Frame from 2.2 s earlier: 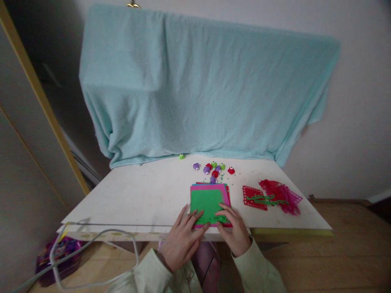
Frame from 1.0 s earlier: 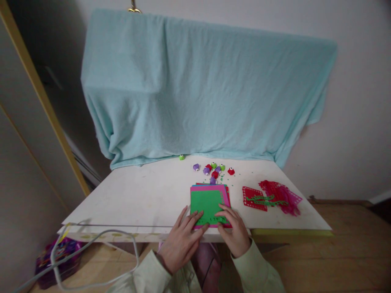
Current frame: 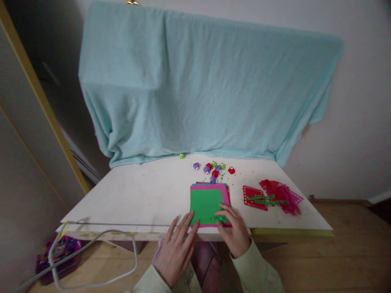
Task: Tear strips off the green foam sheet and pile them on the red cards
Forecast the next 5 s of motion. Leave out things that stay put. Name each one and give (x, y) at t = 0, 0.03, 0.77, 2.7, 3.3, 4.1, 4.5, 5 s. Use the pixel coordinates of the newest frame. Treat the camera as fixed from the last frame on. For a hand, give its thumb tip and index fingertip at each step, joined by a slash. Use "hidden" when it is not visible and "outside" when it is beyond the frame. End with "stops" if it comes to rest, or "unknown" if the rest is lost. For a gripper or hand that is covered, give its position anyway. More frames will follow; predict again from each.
left hand: (190, 241)/(200, 223) (191, 241)/(200, 223) (191, 240)/(200, 222) (190, 241)/(198, 220) (187, 228)/(187, 210) (186, 217)/(189, 209) stops
right hand: (222, 222)/(217, 217) (222, 222)/(217, 217) (226, 221)/(216, 214) (227, 246)/(219, 228) (193, 218)/(189, 213) (192, 225)/(190, 224) stops

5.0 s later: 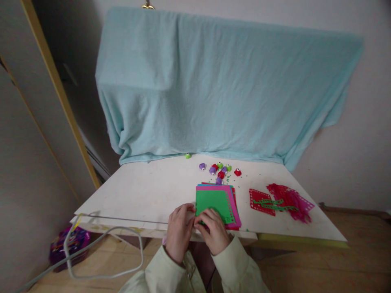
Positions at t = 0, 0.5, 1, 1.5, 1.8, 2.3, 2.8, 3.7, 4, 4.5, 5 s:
left hand: (192, 218)/(195, 209) (192, 218)/(196, 210) (194, 221)/(196, 210) (194, 221)/(196, 210) (197, 221)/(197, 210) (198, 226)/(203, 216) (197, 245)/(208, 228) (197, 244)/(209, 227) (196, 243)/(208, 226) (202, 243)/(210, 226) (205, 244)/(210, 227)
right hand: (198, 224)/(196, 226) (197, 225)/(197, 226) (200, 225)/(198, 226) (203, 230)/(200, 223) (204, 226)/(202, 227) (210, 232)/(206, 225) (214, 226)/(208, 226) (222, 233)/(211, 229) (216, 231)/(211, 230) (221, 231)/(218, 231) (219, 233)/(215, 228)

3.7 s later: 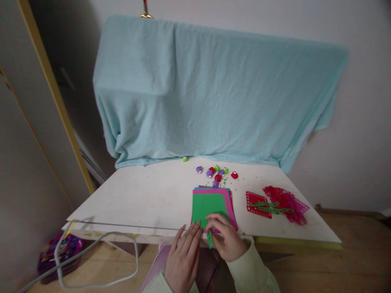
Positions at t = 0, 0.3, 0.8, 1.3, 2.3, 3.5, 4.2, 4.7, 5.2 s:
perforated green foam strip: (210, 239) (210, 237) (210, 234) (215, 234) (220, 233) (218, 230) stops
left hand: (193, 249)/(205, 231) (193, 248)/(205, 231) (199, 248)/(206, 230) (201, 248)/(206, 231) (198, 248)/(206, 229) (202, 249)/(206, 230) stops
right hand: (219, 238)/(208, 233) (212, 235)/(207, 235) (218, 235)/(214, 235) (215, 237)/(211, 232) (215, 231)/(210, 229) (218, 233)/(210, 226) (214, 226)/(211, 228) (215, 226)/(212, 229) (221, 234)/(211, 227)

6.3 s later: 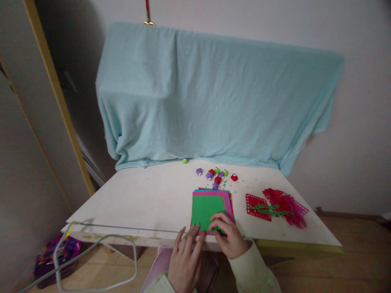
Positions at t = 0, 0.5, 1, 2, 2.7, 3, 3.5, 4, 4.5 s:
perforated green foam strip: (219, 231) (218, 231) (222, 233) (225, 232) (230, 233) (228, 233) (231, 233) (233, 232) (224, 234)
right hand: (219, 232)/(210, 232) (218, 233)/(211, 232) (222, 234)/(215, 235) (226, 236)/(220, 233) (227, 231)/(224, 234) (227, 233)/(222, 233) (229, 229)/(226, 232) (234, 231)/(229, 232) (228, 231)/(216, 222)

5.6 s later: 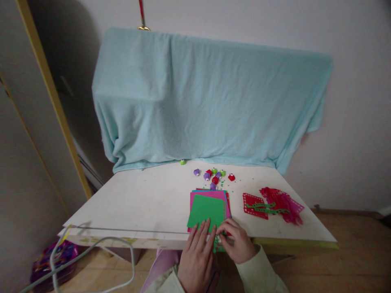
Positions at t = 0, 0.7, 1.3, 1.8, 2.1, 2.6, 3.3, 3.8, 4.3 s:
perforated green foam strip: (219, 244) (217, 247) (221, 248) (223, 248) (224, 247) (235, 239) (243, 209) (245, 202) (244, 201)
right hand: (224, 236)/(218, 236) (225, 240)/(219, 237) (225, 238)/(220, 238) (230, 239)/(226, 239) (232, 238)/(228, 239) (235, 234)/(235, 237) (250, 210)/(252, 208) (246, 214)/(248, 209) unknown

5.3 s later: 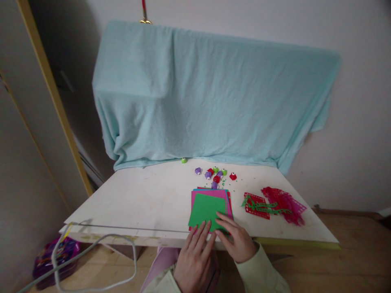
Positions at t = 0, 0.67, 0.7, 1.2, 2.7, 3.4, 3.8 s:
green foam sheet: (208, 212) (208, 213) (207, 212) (207, 213) (208, 213) (208, 210) (211, 225)
left hand: (205, 253)/(217, 233) (201, 252)/(212, 232) (201, 251)/(212, 232) (203, 255)/(215, 239) (202, 252)/(215, 234) (201, 250)/(211, 231) (197, 241)/(205, 231)
right hand: (220, 232)/(215, 221) (221, 231)/(215, 221) (221, 231)/(215, 221) (221, 230)/(215, 221) (222, 231)/(215, 221) (223, 227)/(222, 207) (223, 224)/(223, 205)

